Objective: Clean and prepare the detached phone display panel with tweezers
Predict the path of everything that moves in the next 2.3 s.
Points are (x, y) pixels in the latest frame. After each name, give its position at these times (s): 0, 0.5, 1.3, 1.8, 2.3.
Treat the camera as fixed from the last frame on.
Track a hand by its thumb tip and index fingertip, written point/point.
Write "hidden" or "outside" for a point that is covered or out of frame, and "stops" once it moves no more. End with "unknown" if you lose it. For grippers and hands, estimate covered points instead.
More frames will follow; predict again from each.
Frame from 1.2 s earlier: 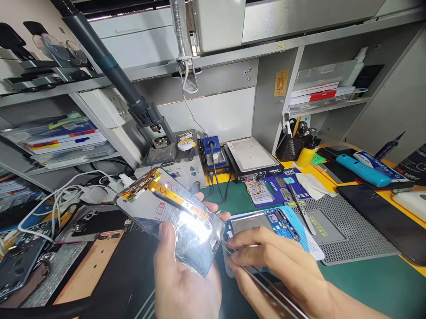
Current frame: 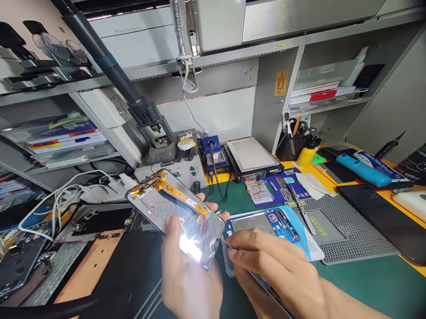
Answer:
phone display panel with orange flex cable: (178, 217) (179, 217) (206, 205) (230, 230) (242, 237)
metal tweezers: (262, 282) (270, 278) (281, 287) (339, 246) (338, 278)
left hand: (171, 213)/(193, 202) (170, 213)/(190, 202) (204, 196)/(215, 191) (232, 211)/(233, 212) (239, 225)/(221, 201)
right hand: (241, 266)/(230, 268) (244, 257)/(236, 258) (256, 255)/(250, 261) (284, 195)/(282, 193) (282, 218)/(280, 212)

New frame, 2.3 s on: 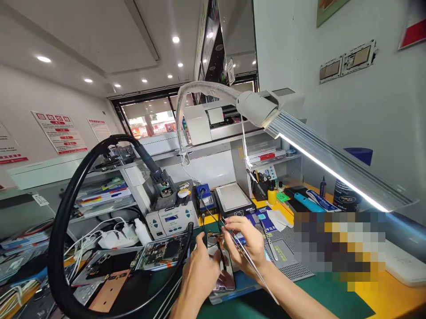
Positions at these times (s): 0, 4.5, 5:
metal tweezers: (250, 261) (270, 243) (274, 250)
left hand: (217, 251)/(206, 234) outside (217, 249)/(209, 241)
right hand: (227, 232)/(225, 229) (236, 233)/(235, 232) (238, 232)/(239, 239)

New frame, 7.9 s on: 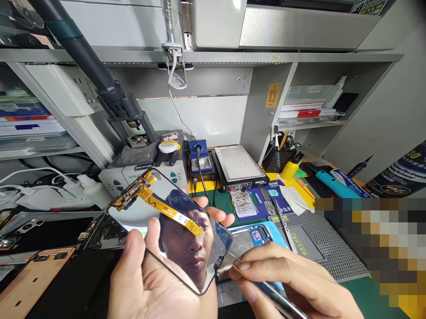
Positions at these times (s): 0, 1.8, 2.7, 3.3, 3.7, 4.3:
metal tweezers: (272, 293) hidden (282, 292) stops
left hand: (141, 223)/(173, 221) (160, 218)/(186, 211) (161, 220)/(180, 215) (160, 221)/(179, 222) (159, 222)/(178, 223) (160, 222)/(177, 226)

